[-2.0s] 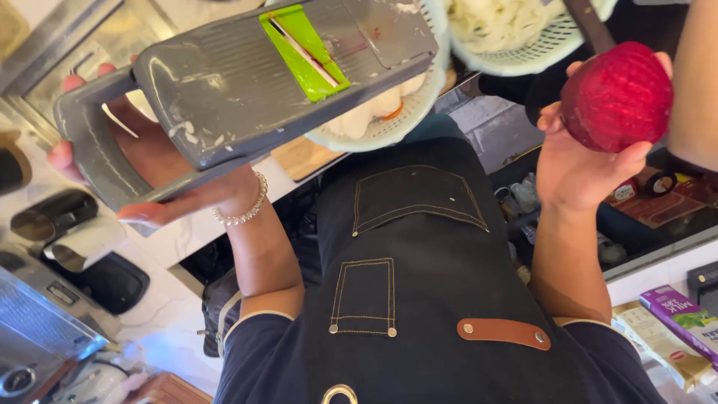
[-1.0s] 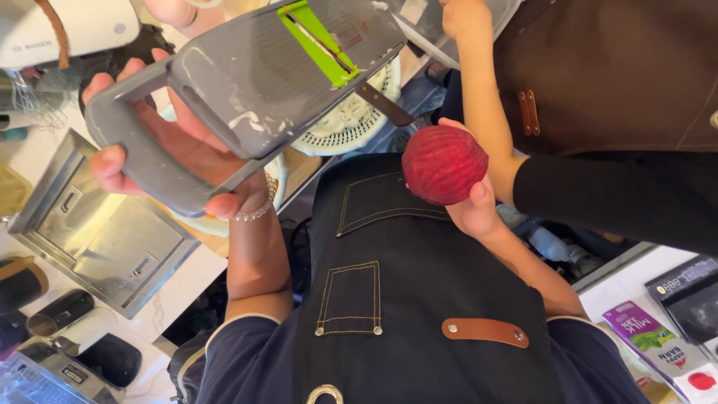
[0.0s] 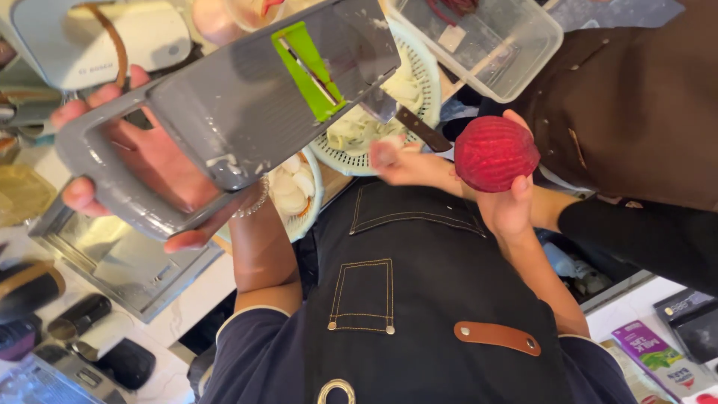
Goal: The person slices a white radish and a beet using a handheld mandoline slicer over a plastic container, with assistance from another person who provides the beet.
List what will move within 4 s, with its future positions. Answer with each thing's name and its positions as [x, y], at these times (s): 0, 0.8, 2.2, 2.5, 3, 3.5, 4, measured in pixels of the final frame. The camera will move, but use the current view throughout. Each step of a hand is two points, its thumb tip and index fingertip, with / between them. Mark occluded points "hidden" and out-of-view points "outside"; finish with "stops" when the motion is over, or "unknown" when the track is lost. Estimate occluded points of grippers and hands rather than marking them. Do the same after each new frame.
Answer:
gray mandoline slicer with green blade holder: [241, 107] [166, 220] [232, 220] [215, 230] [177, 234] [146, 240] [159, 224]
peeled red beet half: [495, 154] [430, 192] [243, 242] [227, 237] [195, 234] [157, 242] [165, 227]
pale blue colander of radish and carrot slices: [275, 185] [275, 185] [275, 185] [275, 185] [275, 163] [327, 185] [402, 168]
left hand: [186, 243]/[94, 177] [91, 383]/outside [118, 246]/[117, 205] [82, 287]/[66, 244] [44, 307]/[23, 266] [22, 327]/outside [27, 308]/[6, 257]
right hand: [520, 182]/[509, 114] [456, 212]/[427, 149] [296, 283]/[237, 239] [396, 155]/[400, 144] [386, 170]/[382, 165] [430, 209]/[425, 197] [502, 217]/[504, 195]

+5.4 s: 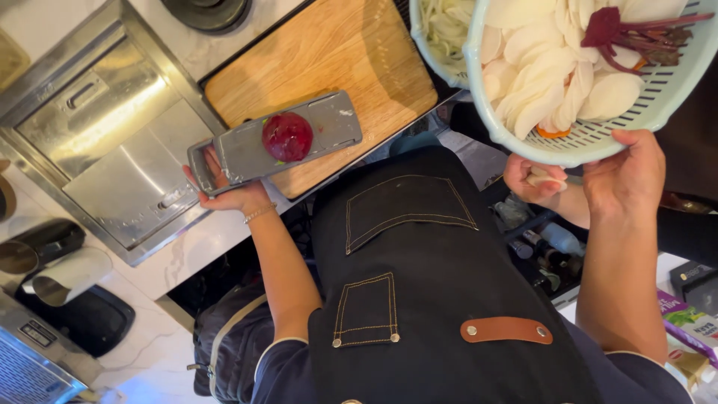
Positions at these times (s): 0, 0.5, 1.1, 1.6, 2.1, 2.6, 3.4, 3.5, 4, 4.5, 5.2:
gray mandoline slicer with green blade holder: [277, 143] [279, 143] [270, 133] [243, 145] [214, 170] [232, 187] [251, 162] [252, 160] [242, 160] [229, 167] [266, 166]
peeled red beet half: [287, 137] [289, 138] [270, 130] [242, 141] [215, 176] [261, 176] [319, 137] [319, 135] [429, 71] [429, 87] [424, 132]
pale blue colander of radish and carrot slices: [589, 56] [696, 26] hidden hidden hidden hidden hidden hidden hidden hidden hidden
clear rectangular plastic container: hidden hidden [647, 17] [640, 10] [555, 30] [370, 100] [299, 128] stops
left hand: [193, 193]/[177, 162] [194, 184]/[183, 158] [177, 185]/[166, 144] [144, 202]/[127, 151] [121, 261]/[88, 214] [129, 294]/[94, 258] [179, 230]/[152, 193] [181, 231]/[153, 193] [154, 253]/[120, 215] [226, 223]/[162, 192] [292, 222]/[203, 193]
right hand: [623, 130]/[621, 101] outside [644, 60]/[625, 69] [649, 77]/[639, 76] [641, 86]/[627, 88] [439, 103]/[448, 110] [331, 168]/[311, 113] [332, 169]/[313, 111] [465, 84]/[443, 28] [461, 87]/[447, 54] [442, 92]/[392, 119]

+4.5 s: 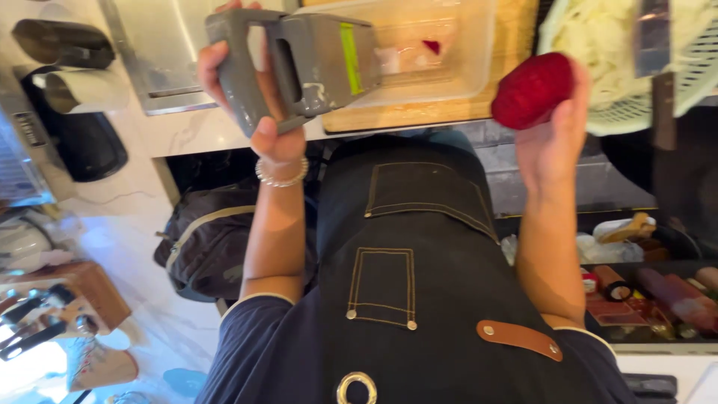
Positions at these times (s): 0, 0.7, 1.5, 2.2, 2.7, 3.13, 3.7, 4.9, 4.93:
gray mandoline slicer with green blade holder: [305, 65] [349, 83] [365, 94] [385, 101] [373, 114] [379, 111] [373, 111] [408, 102] [409, 103]
peeled red beet half: [533, 91] [501, 134] [492, 131] [466, 117] [470, 119] [453, 78] [440, 86] [433, 90] [435, 91]
left hand: [275, 122]/[223, 54] [342, 155]/[276, 75] [336, 184]/[281, 95] [375, 193]/[328, 110] [369, 197]/[306, 124] [376, 188]/[320, 119] [375, 180]/[312, 117] [399, 177]/[310, 80] [400, 177]/[306, 84]
right hand: [569, 107]/[569, 66] [542, 102]/[478, 105] [556, 114]/[498, 89] [503, 111]/[486, 83] [515, 107]/[464, 87] [459, 71]/[458, 54] [440, 89]/[445, 61] [422, 97]/[430, 67] [423, 96]/[431, 66]

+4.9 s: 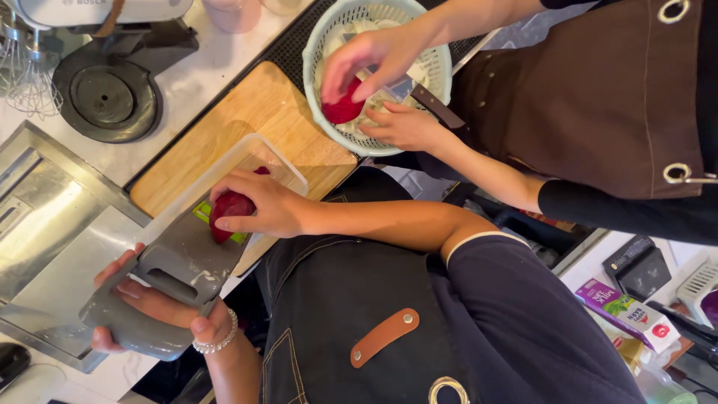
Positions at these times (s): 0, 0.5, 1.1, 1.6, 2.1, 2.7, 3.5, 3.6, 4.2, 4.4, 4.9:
gray mandoline slicer with green blade holder: [179, 264] [172, 278] [172, 297] [166, 294] [173, 298] [153, 290] stops
peeled red beet half: [231, 214] [235, 220] [252, 206] [247, 208] [253, 210] [232, 209] [234, 209] [233, 213] [232, 208] [227, 217] [232, 206]
left hand: [199, 323]/[90, 317] [190, 319]/[83, 339] [223, 340]/[116, 346] [218, 333]/[115, 342] [238, 330]/[147, 331] [202, 334]/[102, 339] [201, 335]/[100, 340] stops
right hand: [222, 227]/[216, 202] [235, 228]/[229, 196] [257, 209]/[248, 186] [247, 217]/[241, 193] [250, 216]/[241, 199] [234, 215]/[228, 196] [237, 216]/[230, 201] [238, 218]/[231, 202] [228, 207]/[228, 195] [229, 212]/[226, 204] [222, 202]/[225, 194]

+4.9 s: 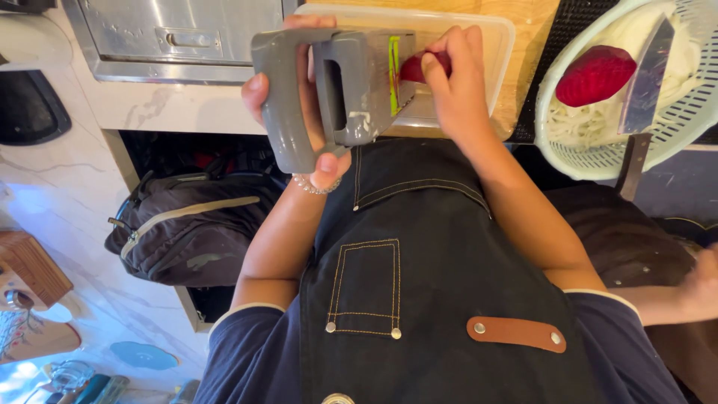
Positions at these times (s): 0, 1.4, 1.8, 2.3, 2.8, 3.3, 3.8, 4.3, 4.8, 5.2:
gray mandoline slicer with green blade holder: [346, 88] [350, 89] [362, 82] [345, 85] [355, 91] [354, 82] [356, 91] [353, 91] [348, 83] [353, 86]
peeled red beet half: [424, 67] [421, 76] [428, 66] [420, 73] [421, 82] [417, 64] [413, 74] [410, 87] [406, 70] [407, 76]
left hand: [337, 173]/[250, 78] [343, 175]/[259, 72] [355, 162]/[286, 58] [336, 160]/[257, 70] [344, 177]/[261, 79] [342, 167]/[255, 69] [347, 173]/[268, 76] [350, 176]/[269, 80] [337, 157]/[255, 68] [349, 160]/[274, 72]
right hand: [424, 54]/[430, 48] [430, 70]/[433, 63] [434, 50]/[439, 51] [430, 48]/[433, 49] [432, 53]/[434, 56] [434, 50]/[433, 51] [430, 60]/[427, 56] [430, 74]/[427, 72] [424, 57]/[422, 51] [425, 61]/[421, 60]

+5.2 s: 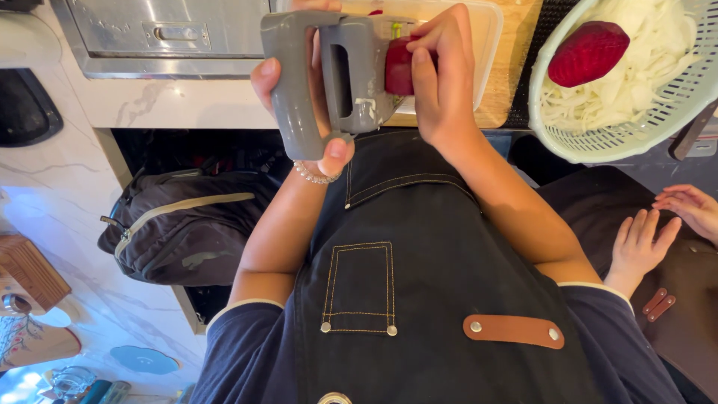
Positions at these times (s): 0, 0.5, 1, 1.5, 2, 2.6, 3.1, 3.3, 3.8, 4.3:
gray mandoline slicer with green blade holder: [346, 76] [349, 71] [390, 76] [411, 59] [387, 71] [369, 75] [363, 76] [360, 82] [361, 77] [354, 79]
peeled red beet half: [402, 66] [411, 60] [481, 49] [564, 37] [450, 72] [432, 62] [428, 63] [422, 68] [426, 54] [421, 78]
left hand: [343, 153]/[264, 61] [355, 153]/[277, 61] [427, 147]/[407, 69] [476, 137]/[477, 51] [396, 143]/[365, 40] [367, 150]/[317, 57] [363, 150]/[303, 55] [366, 152]/[311, 53] [358, 152]/[320, 59] [348, 149]/[301, 57]
right hand: [420, 50]/[415, 49] [425, 32]/[428, 40] [436, 55]/[434, 43] [503, 75]/[504, 53] [449, 87]/[455, 43] [437, 80]/[442, 46] [436, 84]/[447, 60] [431, 83]/[437, 55] [433, 80]/[438, 54] [434, 103]/[439, 78]

